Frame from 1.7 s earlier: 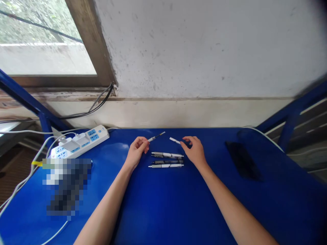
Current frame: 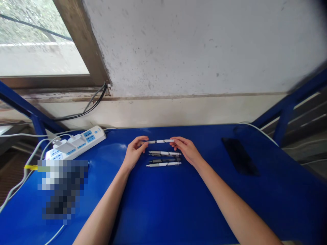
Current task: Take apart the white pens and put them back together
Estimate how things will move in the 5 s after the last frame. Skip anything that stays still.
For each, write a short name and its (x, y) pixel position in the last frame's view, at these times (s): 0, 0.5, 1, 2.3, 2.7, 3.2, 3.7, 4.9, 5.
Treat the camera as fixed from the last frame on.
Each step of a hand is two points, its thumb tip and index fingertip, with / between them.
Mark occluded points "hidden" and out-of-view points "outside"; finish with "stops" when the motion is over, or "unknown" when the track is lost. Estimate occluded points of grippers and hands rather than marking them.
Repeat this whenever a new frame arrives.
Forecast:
left hand: (148, 142)/(147, 139) (147, 140)/(147, 145) (148, 141)/(148, 146) (148, 141)/(148, 147) (148, 141)/(148, 147) (148, 142)/(148, 146) stops

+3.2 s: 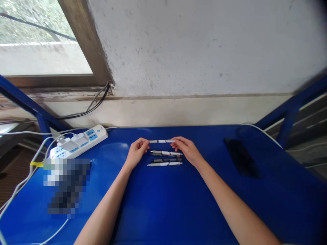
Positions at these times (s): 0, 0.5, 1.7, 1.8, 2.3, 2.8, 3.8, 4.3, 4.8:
right hand: (175, 141)/(172, 140) (175, 141)/(172, 140) (175, 140)/(172, 140) (175, 140)/(172, 140) (175, 140)/(172, 140) (175, 140)/(172, 140) (175, 140)/(172, 139) (176, 139)/(173, 139) (181, 138)/(173, 136)

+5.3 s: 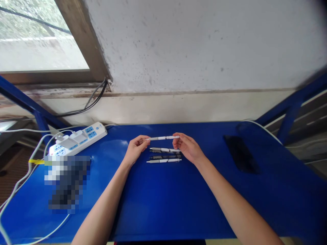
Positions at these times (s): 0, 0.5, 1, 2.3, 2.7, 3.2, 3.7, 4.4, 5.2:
white pen with grey grip: (165, 150) (165, 150) (165, 150) (163, 144) (162, 143) (162, 142) (162, 143) (172, 135) (170, 136)
left hand: (150, 140)/(151, 139) (148, 144)/(151, 142) (147, 142)/(150, 138) (153, 144)/(154, 146) (152, 142)/(153, 146) (151, 142)/(152, 146) (151, 142)/(151, 147) (145, 137)/(146, 138) (146, 137)/(146, 138)
right hand: (180, 135)/(173, 136) (174, 141)/(171, 141) (175, 140)/(174, 138) (169, 144)/(167, 145) (171, 142)/(169, 144) (171, 141)/(169, 143) (171, 141)/(168, 142) (178, 135)/(177, 136) (177, 136)/(175, 137)

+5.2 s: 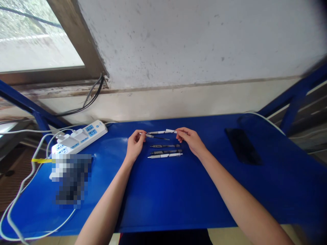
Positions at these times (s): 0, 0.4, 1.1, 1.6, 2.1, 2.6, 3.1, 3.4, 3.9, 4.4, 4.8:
white pen with grey grip: (170, 131) (170, 131) (180, 123) (171, 127) (175, 125) (172, 126) (173, 127) (169, 132) (167, 136) stops
thin dark ink refill: (160, 138) (165, 140) (165, 140) (165, 140) (165, 140) (165, 140) (165, 140) (165, 140) (165, 140) (164, 139) (162, 131)
right hand: (177, 131)/(176, 132) (177, 131)/(176, 132) (183, 126)/(180, 127) (177, 132)/(176, 130) (180, 128)/(177, 130) (178, 131)/(177, 129) (180, 129)/(178, 131) (177, 133)/(174, 134) (174, 138)/(173, 138) (173, 138)/(172, 140) (175, 133)/(173, 135)

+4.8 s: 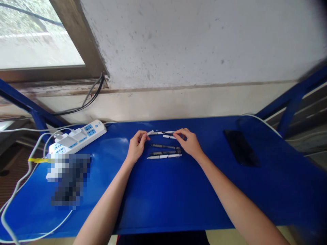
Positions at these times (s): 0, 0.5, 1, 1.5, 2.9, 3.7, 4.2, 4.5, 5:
left hand: (147, 134)/(149, 135) (151, 137)/(151, 136) (153, 140)/(154, 138) (152, 138)/(153, 136) (150, 136)/(150, 138) (151, 136)/(151, 139) (152, 137)/(151, 142) (151, 136)/(151, 142) (152, 138)/(151, 137)

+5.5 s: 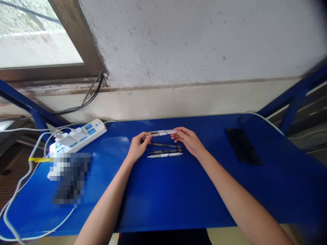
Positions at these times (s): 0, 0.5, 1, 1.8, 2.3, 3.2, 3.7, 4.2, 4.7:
dark grey pen: (166, 145) (166, 145) (166, 145) (166, 145) (166, 145) (163, 145) (163, 139) stops
left hand: (152, 136)/(153, 137) (151, 135)/(150, 133) (152, 136)/(151, 135) (150, 139)/(152, 137) (149, 139)/(151, 136) (157, 145)/(158, 143) (156, 142)/(156, 140) (154, 138)/(155, 142) (155, 140)/(154, 137)
right hand: (176, 131)/(174, 131) (178, 131)/(174, 130) (179, 128)/(172, 130) (174, 136)/(172, 137) (176, 136)/(175, 136) (168, 144)/(170, 145) (171, 138)/(170, 142) (172, 135)/(169, 137) (171, 137)/(168, 137)

